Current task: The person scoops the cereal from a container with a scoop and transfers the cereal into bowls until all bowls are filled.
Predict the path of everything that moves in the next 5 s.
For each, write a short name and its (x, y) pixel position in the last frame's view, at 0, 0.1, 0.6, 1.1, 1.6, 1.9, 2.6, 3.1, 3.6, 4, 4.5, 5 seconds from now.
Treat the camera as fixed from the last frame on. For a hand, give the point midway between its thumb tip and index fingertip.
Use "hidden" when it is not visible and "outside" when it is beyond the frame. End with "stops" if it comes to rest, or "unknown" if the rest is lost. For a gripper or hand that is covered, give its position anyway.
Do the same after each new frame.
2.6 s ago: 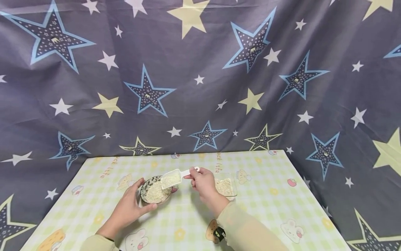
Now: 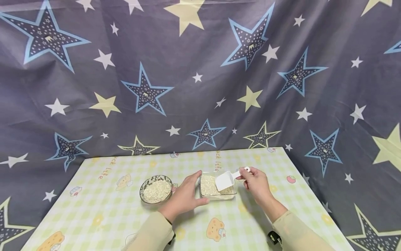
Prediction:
white plastic scoop: (229, 178) (229, 179) (228, 183) (224, 183) (221, 183) (221, 184) (230, 176) (226, 175) (212, 171) (192, 171) (173, 178) (170, 180)
left hand: (200, 184) (200, 184) (200, 182) (200, 181) (200, 181) (200, 181) (200, 181) (198, 179) (180, 175) (157, 179) (142, 190) (145, 190)
right hand: (234, 169) (234, 169) (233, 174) (228, 176) (226, 177) (226, 178) (239, 174) (235, 171) (220, 167) (202, 166) (183, 170) (178, 172)

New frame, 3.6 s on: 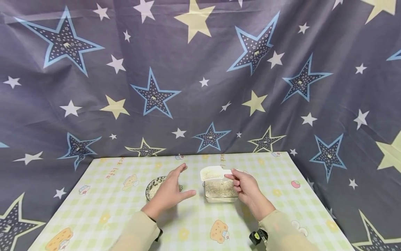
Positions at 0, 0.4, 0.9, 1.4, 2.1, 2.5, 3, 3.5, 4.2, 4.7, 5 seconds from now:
white plastic scoop: (217, 173) (197, 173) (179, 179) (175, 181) (172, 180) (171, 180) (172, 177) (172, 172) (189, 170) (237, 172) (243, 175)
left hand: (186, 176) (163, 179) (148, 190) (151, 190) (152, 189) (151, 189) (151, 189) (151, 189) (151, 188) (170, 183) (187, 184)
right hand: (225, 169) (206, 168) (189, 171) (184, 173) (178, 171) (176, 171) (176, 170) (174, 170) (198, 163) (244, 165) (250, 168)

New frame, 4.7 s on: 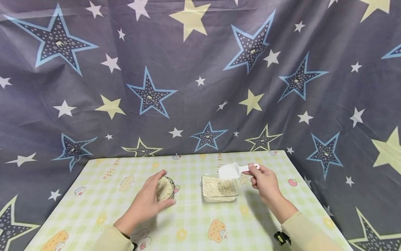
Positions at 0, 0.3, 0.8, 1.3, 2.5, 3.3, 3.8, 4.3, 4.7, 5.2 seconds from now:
white plastic scoop: (234, 171) (241, 174) (234, 177) (231, 177) (225, 177) (223, 183) (227, 180) (232, 176) (229, 173) (208, 169)
left hand: (166, 183) (184, 184) (201, 185) (202, 183) (201, 183) (201, 183) (201, 182) (202, 183) (195, 180) (162, 181)
right hand: (241, 164) (247, 167) (239, 169) (235, 170) (227, 169) (227, 177) (234, 176) (240, 174) (238, 170) (217, 165)

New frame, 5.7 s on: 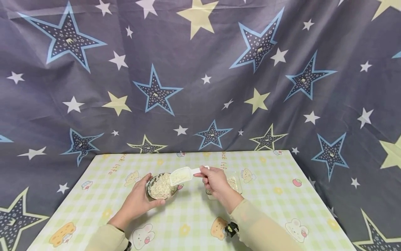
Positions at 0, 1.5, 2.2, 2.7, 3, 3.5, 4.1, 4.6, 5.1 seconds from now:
white plastic scoop: (185, 174) (176, 178) (200, 167) (223, 167) (231, 171) (234, 179) (234, 183) (229, 183) (228, 182)
left hand: (153, 185) (156, 184) (156, 184) (170, 180) (188, 184) (202, 182) (205, 181) stops
right hand: (195, 168) (179, 177) (208, 160) (231, 161) (238, 164) (237, 168) (236, 174) stops

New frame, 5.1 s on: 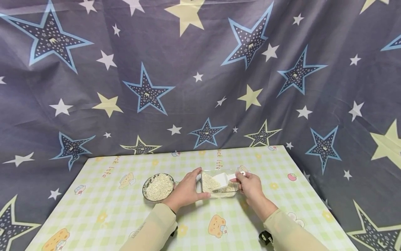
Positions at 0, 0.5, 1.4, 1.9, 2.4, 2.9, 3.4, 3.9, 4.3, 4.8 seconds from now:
white plastic scoop: (223, 180) (229, 172) (222, 167) (199, 168) (176, 177) (171, 180) (170, 176) (190, 166) (222, 164) (231, 173)
left hand: (201, 179) (200, 179) (192, 176) (155, 182) (152, 185) unknown
right hand: (230, 173) (237, 169) (231, 164) (209, 163) (185, 168) (174, 171) (172, 175) (197, 159) (228, 157) (236, 164)

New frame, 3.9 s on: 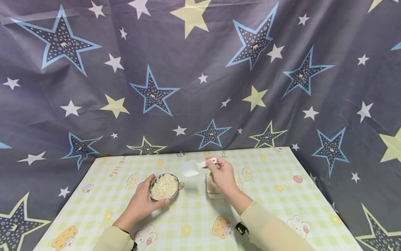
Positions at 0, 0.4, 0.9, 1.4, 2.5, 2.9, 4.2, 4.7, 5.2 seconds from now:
white plastic scoop: (195, 167) (226, 164) (236, 173) (238, 173) (226, 179) (225, 181) (230, 173) (227, 172) (207, 170)
left hand: (157, 186) (158, 184) (180, 183) (204, 182) (204, 179) (205, 180) (204, 181) (185, 181) (155, 185)
right hand: (202, 160) (232, 158) (240, 165) (239, 165) (231, 170) (230, 173) (239, 169) (236, 167) (216, 166)

